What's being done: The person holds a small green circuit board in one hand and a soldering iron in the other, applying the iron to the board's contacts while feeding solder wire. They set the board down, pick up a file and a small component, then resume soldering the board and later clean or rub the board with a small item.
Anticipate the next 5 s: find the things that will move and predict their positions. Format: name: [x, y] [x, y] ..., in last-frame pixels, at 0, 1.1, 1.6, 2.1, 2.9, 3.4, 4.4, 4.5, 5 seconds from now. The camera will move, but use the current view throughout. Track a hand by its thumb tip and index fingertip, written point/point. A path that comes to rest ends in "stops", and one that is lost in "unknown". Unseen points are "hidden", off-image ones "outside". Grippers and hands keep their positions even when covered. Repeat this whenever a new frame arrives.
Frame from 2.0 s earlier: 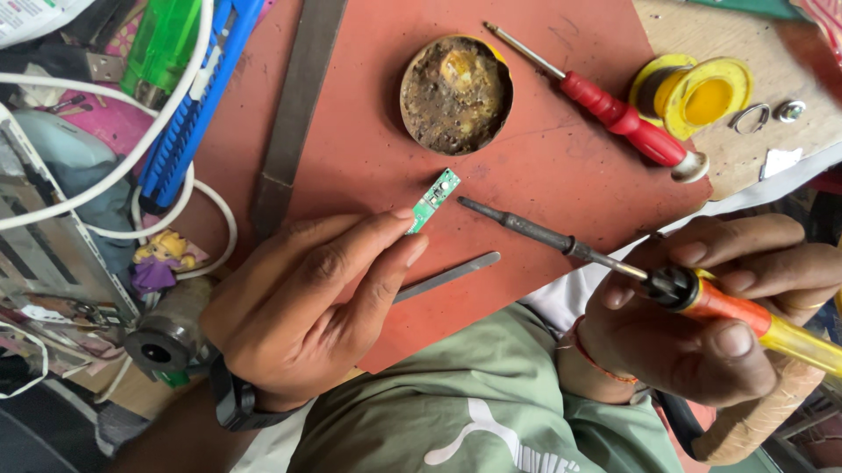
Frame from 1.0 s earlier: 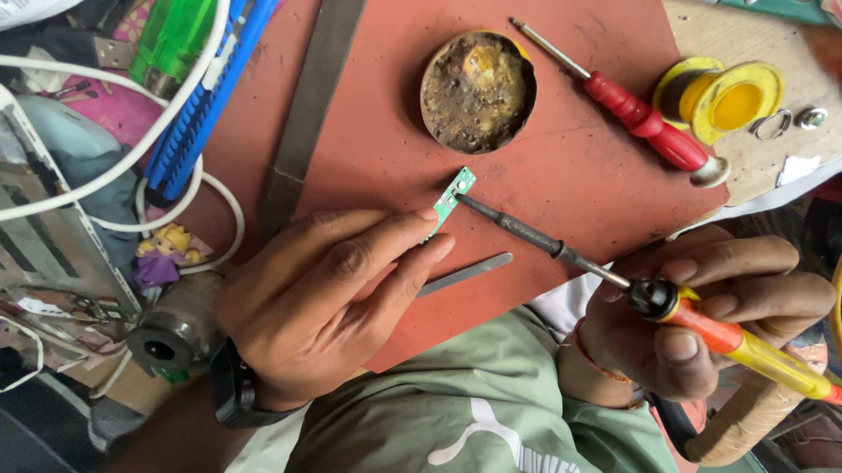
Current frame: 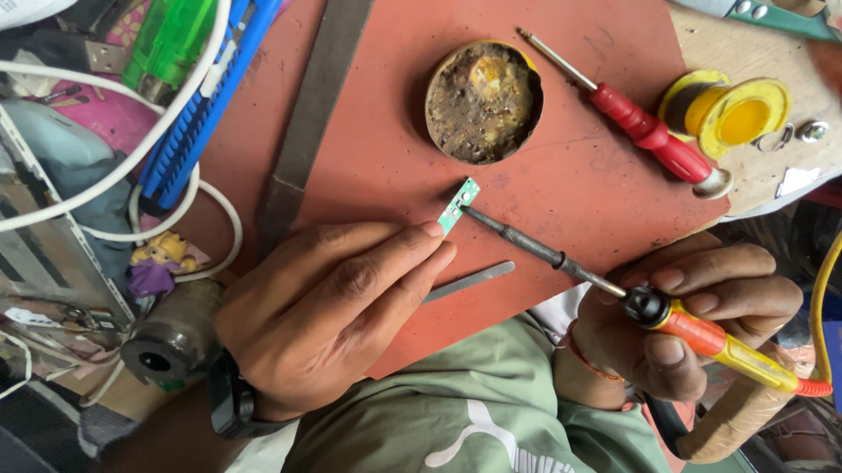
left hand: [437, 254]/[424, 221] [437, 245]/[424, 220] [439, 245]/[421, 221] [439, 242]/[421, 219] [435, 237]/[421, 209] [433, 237]/[424, 205] [429, 232]/[424, 189] [431, 232]/[426, 189] [429, 231]/[428, 194]
right hand: [687, 335]/[710, 298] [690, 337]/[716, 299] [693, 331]/[719, 294] [690, 330]/[713, 293] [669, 334]/[709, 301] stops

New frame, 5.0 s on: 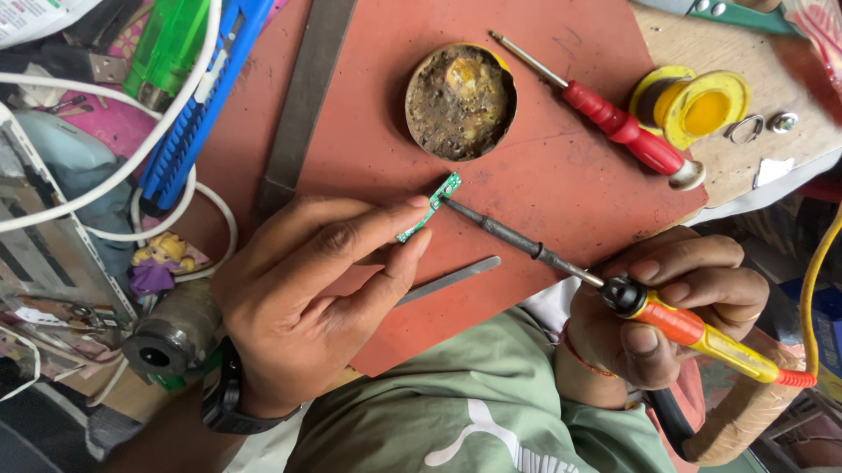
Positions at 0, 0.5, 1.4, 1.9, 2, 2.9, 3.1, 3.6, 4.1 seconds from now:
small green circuit board: [430, 208] [428, 230] [386, 206] [394, 198] [395, 198] [409, 206] [411, 206] [412, 205] [413, 197]
orange and yellow soldering iron: [634, 301] [701, 306] [719, 269] [618, 316] [619, 313] [620, 318] [614, 317] [613, 315] [625, 313]
left hand: [414, 229]/[410, 193] [386, 241]/[393, 227] [377, 217]/[366, 173] [379, 213]/[364, 186] [382, 215]/[363, 192] [393, 228]/[392, 207] [396, 224]/[392, 206] [397, 224]/[392, 211] [396, 216]/[399, 191]
right hand: [653, 323]/[689, 287] [737, 333]/[739, 280] [725, 301]/[772, 259] [620, 334]/[669, 305] [615, 336]/[662, 301] [616, 332]/[675, 310] [607, 334]/[672, 309] [611, 325]/[668, 306] [625, 330]/[686, 308]

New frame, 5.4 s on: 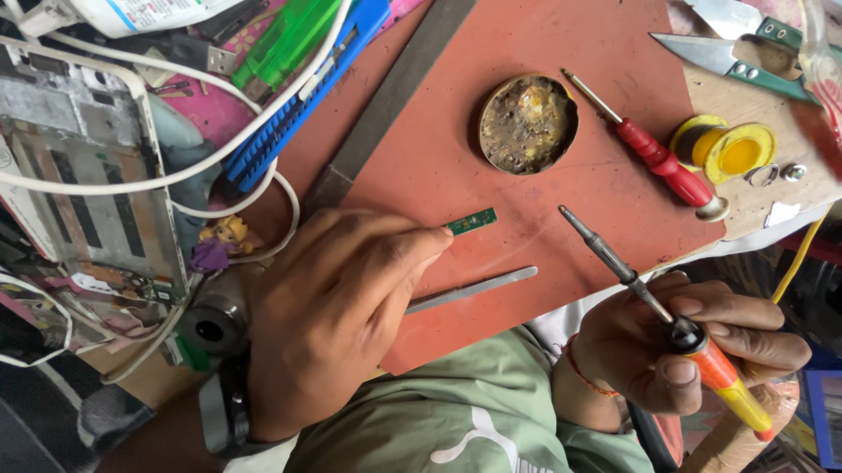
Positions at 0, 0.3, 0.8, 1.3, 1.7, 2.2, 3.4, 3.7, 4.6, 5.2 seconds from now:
small green circuit board: [467, 223] [466, 209] [470, 210] [468, 211] [470, 210] [469, 210] [464, 203] [476, 207] stops
orange and yellow soldering iron: [689, 340] [678, 341] [638, 338] [634, 333] [635, 340] [626, 339] [652, 341] [655, 347] [641, 343] [638, 330]
left hand: [421, 250]/[438, 224] [424, 231]/[437, 208] [431, 231]/[429, 213] [420, 240]/[421, 221] [429, 231]/[431, 211] [425, 234]/[427, 214] [422, 233]/[424, 207] [427, 232]/[436, 210] [436, 236]/[445, 198] [434, 234]/[442, 203]
right hand: [697, 356]/[724, 334] [681, 361]/[723, 341] [648, 356]/[690, 345] [644, 351]/[685, 338] [652, 362]/[688, 353] [642, 361]/[680, 350] [674, 366]/[704, 344] [678, 369]/[709, 349] [665, 361]/[692, 344] [655, 346]/[687, 330]

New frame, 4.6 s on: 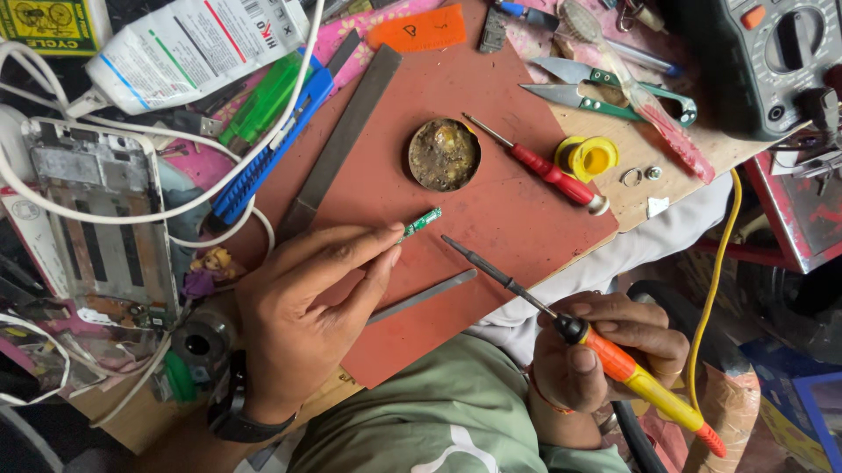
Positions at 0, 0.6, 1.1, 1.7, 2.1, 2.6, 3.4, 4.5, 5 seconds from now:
orange and yellow soldering iron: [579, 332] [572, 320] [571, 320] [568, 322] [569, 322] [567, 323] stops
right hand: [597, 343]/[621, 329] [583, 328]/[613, 316] [585, 332]/[613, 318] [582, 334]/[612, 321] [583, 333]/[612, 321] [582, 333]/[610, 321] [579, 337]/[612, 325] stops

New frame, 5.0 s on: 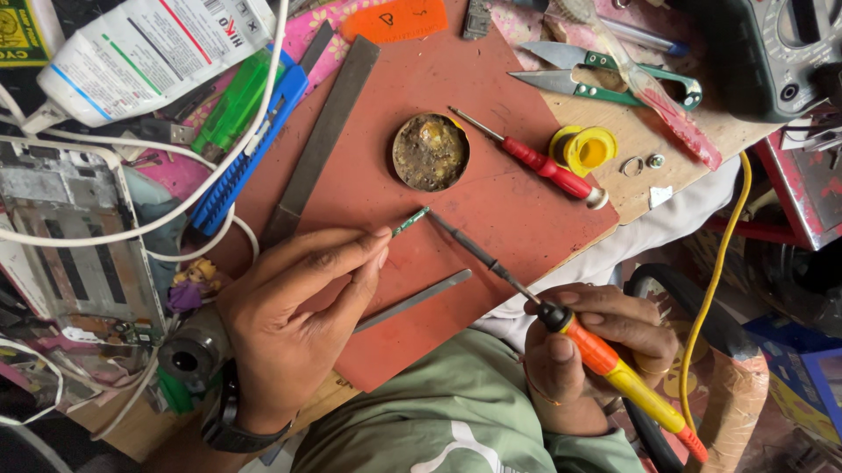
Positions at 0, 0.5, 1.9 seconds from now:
small green circuit board: [408, 222] [410, 228] [447, 303]
orange and yellow soldering iron: [562, 322] [663, 336] outside
left hand: [375, 254]/[373, 226] [374, 258]/[374, 228] [410, 313]/[420, 291]
right hand: [575, 338]/[608, 324] [699, 357]/[725, 341] outside

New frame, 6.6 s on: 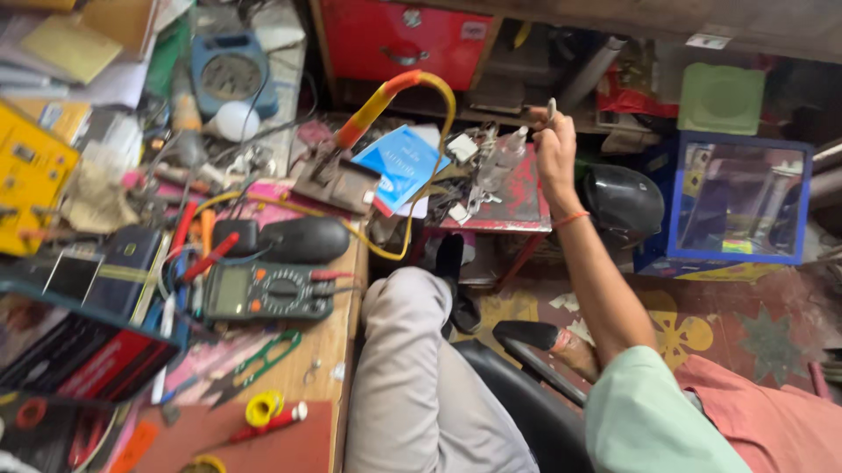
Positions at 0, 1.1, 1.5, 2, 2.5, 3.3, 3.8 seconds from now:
pink toothbrush: [551, 121] outside outside outside outside [368, 422] outside
right hand: [539, 118]/[525, 96] outside/[279, 472] outside outside outside [374, 429]/[339, 401] outside

